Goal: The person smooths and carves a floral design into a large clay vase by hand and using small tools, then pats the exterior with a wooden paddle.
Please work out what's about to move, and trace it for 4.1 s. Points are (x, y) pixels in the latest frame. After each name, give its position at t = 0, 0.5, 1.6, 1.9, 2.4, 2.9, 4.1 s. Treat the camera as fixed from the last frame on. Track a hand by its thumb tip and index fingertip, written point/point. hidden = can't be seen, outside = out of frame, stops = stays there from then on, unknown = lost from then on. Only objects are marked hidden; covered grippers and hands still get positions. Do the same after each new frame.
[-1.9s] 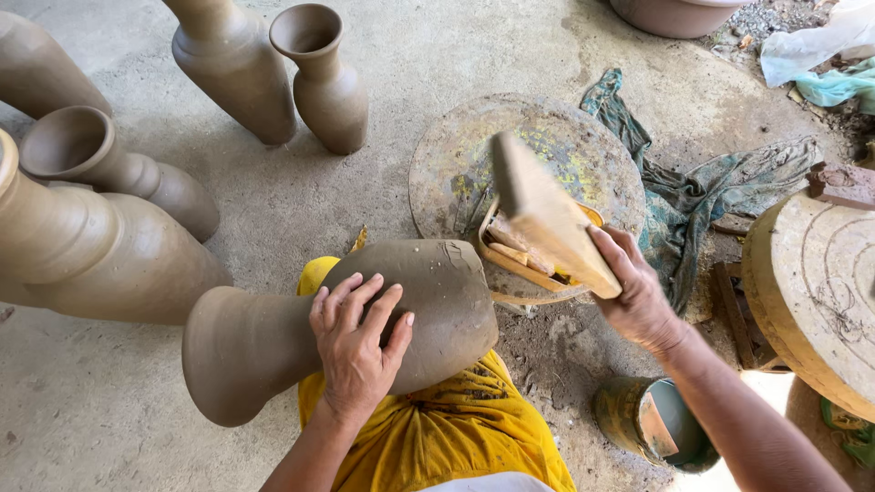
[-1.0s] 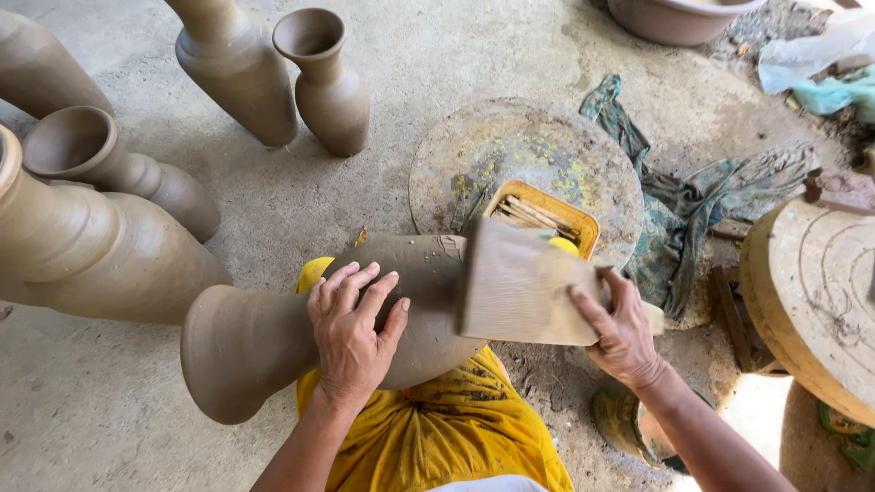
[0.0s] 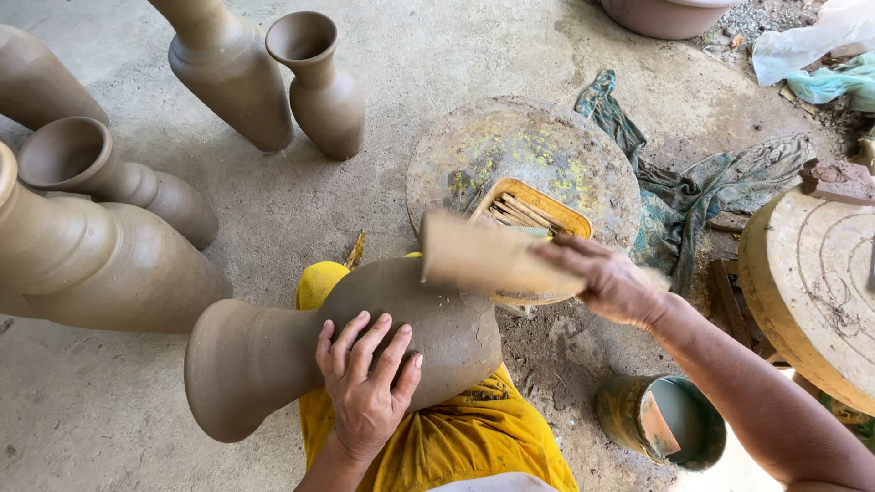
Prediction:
wooden paddle: (520, 262) (524, 220) (534, 296) (513, 300) (499, 295) (485, 294) (575, 242)
left hand: (417, 357)/(407, 332) (423, 369)/(414, 348) (403, 319)/(384, 290) (401, 316)/(383, 288) (382, 304)/(365, 277) (371, 312)/(352, 285) (430, 405)/(416, 377)
right hand: (592, 281)/(532, 244) (572, 278)/(543, 225) (518, 362)/(543, 294) (504, 375)/(517, 301) (498, 373)/(504, 295) (494, 367)/(491, 291) (509, 320)/(480, 300)

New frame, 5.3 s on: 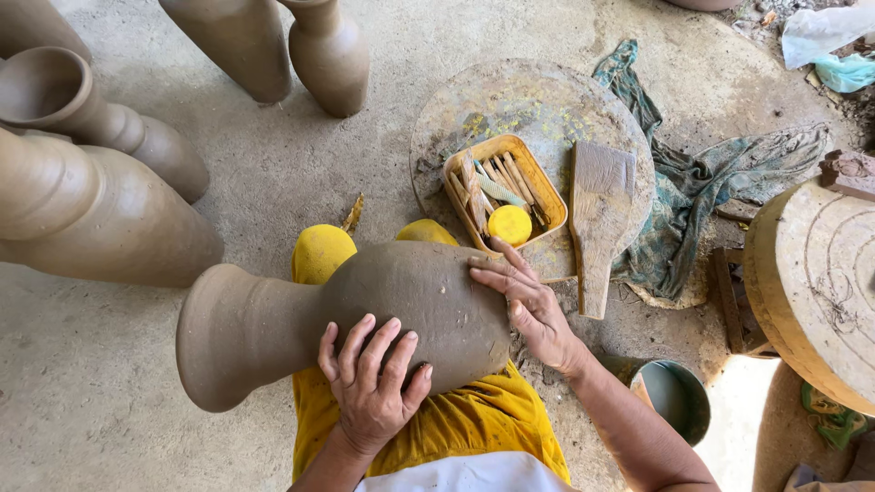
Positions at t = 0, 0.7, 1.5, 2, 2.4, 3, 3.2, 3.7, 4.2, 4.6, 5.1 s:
large clay vase with floral carving: (355, 325) (352, 313) (345, 310) (349, 318) (348, 316) (355, 323) (354, 324) (347, 318) (343, 317) (345, 315) (344, 332)
left hand: (428, 361)/(411, 334) (421, 331)/(404, 305) (414, 314)/(397, 286) (413, 333)/(396, 305) (414, 322)/(397, 295) (418, 345)/(403, 318) (416, 343)/(401, 315) (412, 333)/(398, 306) (411, 338)/(396, 314) (413, 333)/(399, 307) (415, 389)/(408, 356)
right hand: (511, 308)/(474, 278) (514, 338)/(478, 287) (511, 348)/(502, 287) (527, 328)/(512, 288) (511, 355)/(494, 302) (514, 271)/(475, 249) (513, 251)/(467, 246) (499, 377)/(469, 335) (502, 291)/(464, 262) (502, 386)/(483, 367) (500, 428)/(486, 391)

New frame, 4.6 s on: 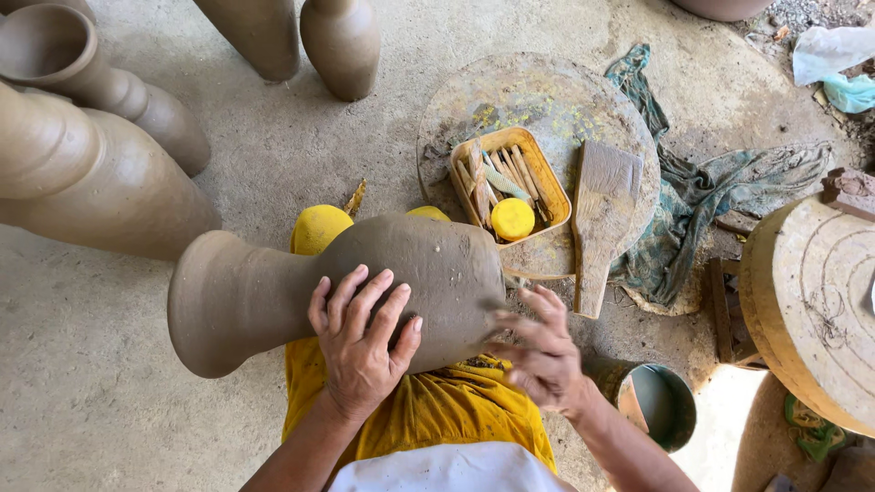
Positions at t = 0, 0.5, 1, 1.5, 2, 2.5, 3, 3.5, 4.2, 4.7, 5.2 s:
large clay vase with floral carving: (349, 295) (347, 312) (355, 312) (350, 335) (350, 326) (351, 318) (353, 335) (355, 336) (356, 333) stops
yellow plastic tub of pottery tools: (510, 187) (510, 187) (510, 187) (510, 187) (510, 187) (510, 187) (501, 175) (572, 91) (506, 191) stops
small metal scraper blade: hidden hidden hidden hidden hidden hidden hidden (463, 130) (463, 130) (464, 127) (466, 77)
left hand: (418, 316)/(404, 290) (417, 373)/(411, 339) (446, 398)/(448, 338) (183, 326)/(181, 319) (188, 402)/(204, 362) (239, 380)/(171, 376) (362, 382)/(335, 319) (357, 377)/(335, 314) (366, 374)/(347, 311) (368, 371)/(361, 324) (361, 372)/(356, 322)
right hand: (506, 374)/(487, 353) (501, 415)/(489, 377) (510, 309)/(481, 276) (533, 271)/(501, 252) (504, 223)/(464, 205) (498, 171)/(495, 160) (561, 188)/(559, 192) (636, 106)/(622, 107) (555, 197)/(562, 211) (466, 113)/(475, 108) (466, 80)/(468, 73)

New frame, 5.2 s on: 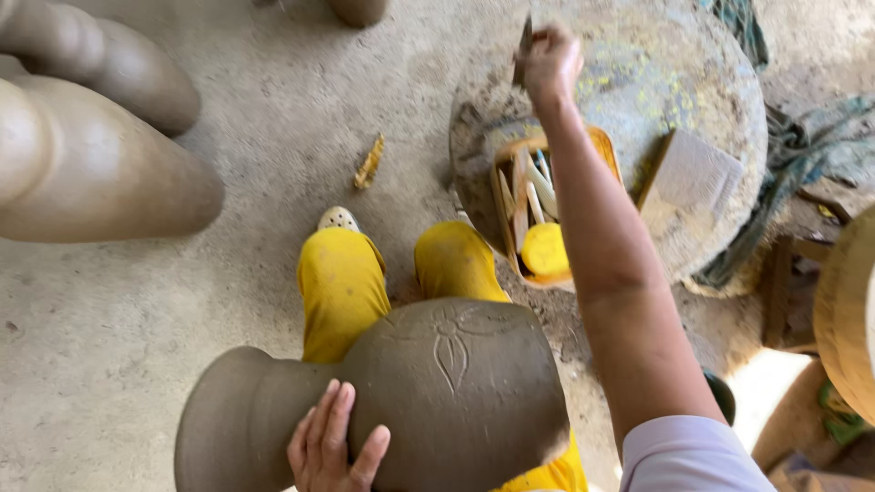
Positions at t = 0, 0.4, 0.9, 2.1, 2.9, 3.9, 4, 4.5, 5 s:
large clay vase with floral carving: (386, 407) (382, 414) (392, 411) (392, 395) (395, 393) (390, 383) (390, 385) (391, 378) (391, 387)
small metal scraper blade: (524, 52) (554, 315) (545, 373) (500, 308) (495, 309) (524, 343) (533, 317) (534, 344) (534, 296)
left hand: (383, 480)/(379, 418) outside/(405, 439) outside/(419, 424) (461, 440)/(433, 374) (463, 428)/(419, 362) (458, 416)/(417, 355) (457, 414)/(416, 353) (457, 411)/(416, 349) (457, 425)/(415, 363)
right hand: (523, 53)/(526, 43) (577, 327)/(566, 317) (560, 381)/(554, 369) (519, 303)/(517, 291) (512, 307)/(508, 295) (541, 331)/(530, 328) (552, 325)/(544, 318) (551, 337)/(540, 329) (551, 295)/(548, 287)

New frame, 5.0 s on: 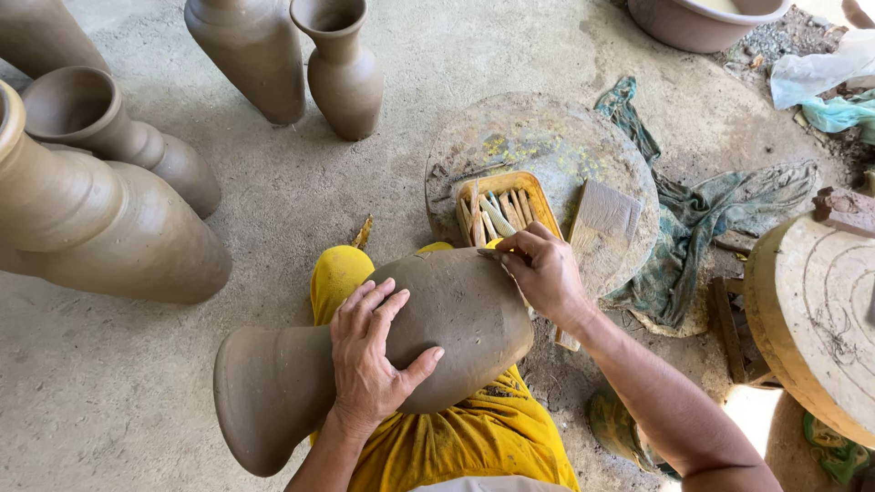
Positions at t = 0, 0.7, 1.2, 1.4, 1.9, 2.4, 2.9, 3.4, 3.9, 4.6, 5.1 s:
large clay vase with floral carving: (380, 350) (378, 351) (376, 354) (376, 353) (372, 347) (376, 357) (379, 343) (372, 341) stops
small metal scraper blade: (489, 253) (492, 243) (484, 267) (479, 251) (450, 294) (441, 281) (477, 264) (461, 279) (473, 251) (481, 270) (460, 243)
left hand: (439, 349)/(401, 292) (438, 351)/(399, 296) (437, 351)/(399, 296) (438, 348)/(400, 293) (440, 343)/(402, 288) (429, 332)/(381, 277) (418, 312)/(376, 262) (412, 293)/(369, 246) (405, 282)/(363, 236) (402, 276)/(360, 234) (408, 286)/(365, 241)
right hand: (504, 258)/(501, 254) (511, 253)/(505, 245) (499, 269)/(494, 260) (497, 260)/(490, 252) (473, 288)/(463, 284) (463, 280)/(459, 274) (487, 270)/(481, 270) (484, 269)/(477, 262) (495, 262)/(488, 255) (493, 269)/(484, 266) (475, 246)/(469, 239)

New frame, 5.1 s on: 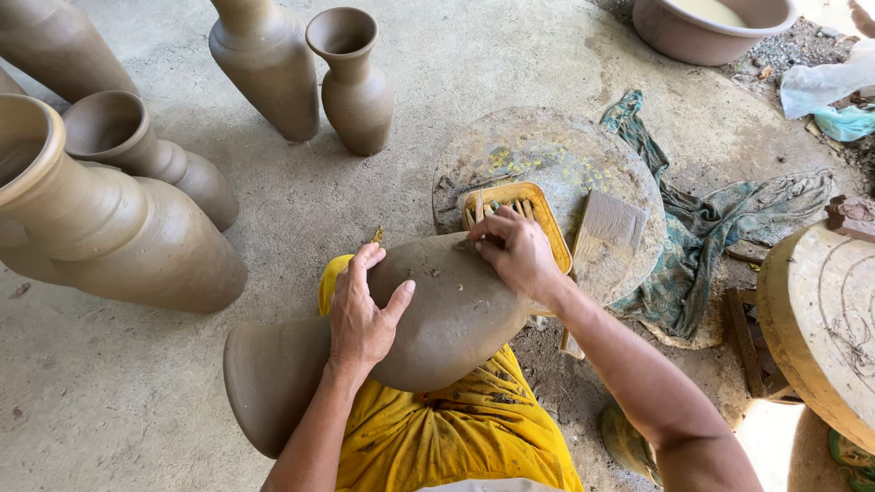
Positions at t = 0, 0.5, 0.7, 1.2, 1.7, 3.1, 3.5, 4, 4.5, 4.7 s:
large clay vase with floral carving: (380, 333) (373, 324) (374, 316) (375, 302) (375, 295) (373, 296) stops
small metal scraper blade: (463, 243) (477, 286) (491, 269) (456, 316) (521, 286) (452, 301) (513, 252) (547, 229) (569, 213) (571, 206)
left hand: (413, 284)/(372, 242) (399, 259)/(364, 227) (394, 251)/(361, 222) (385, 222)/(361, 209) (379, 214)/(360, 206) (379, 214)/(358, 206) (373, 210)/(356, 204) (369, 206)/(357, 202) (365, 209)/(359, 204) (369, 212)/(363, 207)
right hand: (478, 246)/(472, 240) (492, 287)/(482, 278) (504, 289)/(501, 278) (479, 317)/(474, 308) (517, 297)/(521, 291) (474, 294)/(477, 289) (521, 267)/(528, 263) (536, 281)/(537, 282) (587, 230)/(577, 218) (568, 206)/(568, 195)

